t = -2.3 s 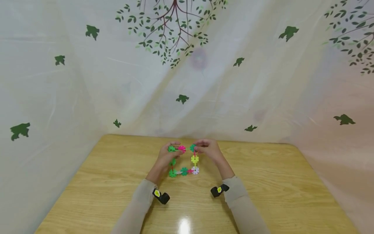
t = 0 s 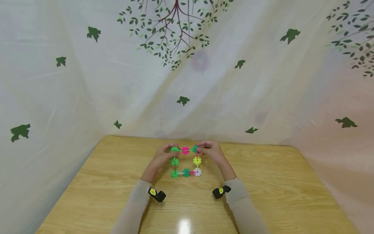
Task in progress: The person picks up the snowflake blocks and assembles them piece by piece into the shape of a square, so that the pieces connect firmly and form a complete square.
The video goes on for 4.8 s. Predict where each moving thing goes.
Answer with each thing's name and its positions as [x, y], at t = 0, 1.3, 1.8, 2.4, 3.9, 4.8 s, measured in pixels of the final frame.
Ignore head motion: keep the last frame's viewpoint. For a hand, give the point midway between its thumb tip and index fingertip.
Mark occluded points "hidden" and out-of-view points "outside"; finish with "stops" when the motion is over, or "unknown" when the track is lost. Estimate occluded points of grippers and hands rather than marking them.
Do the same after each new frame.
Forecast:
right hand: [197, 147] [200, 148] [201, 148] [202, 147] [201, 153] [201, 154]

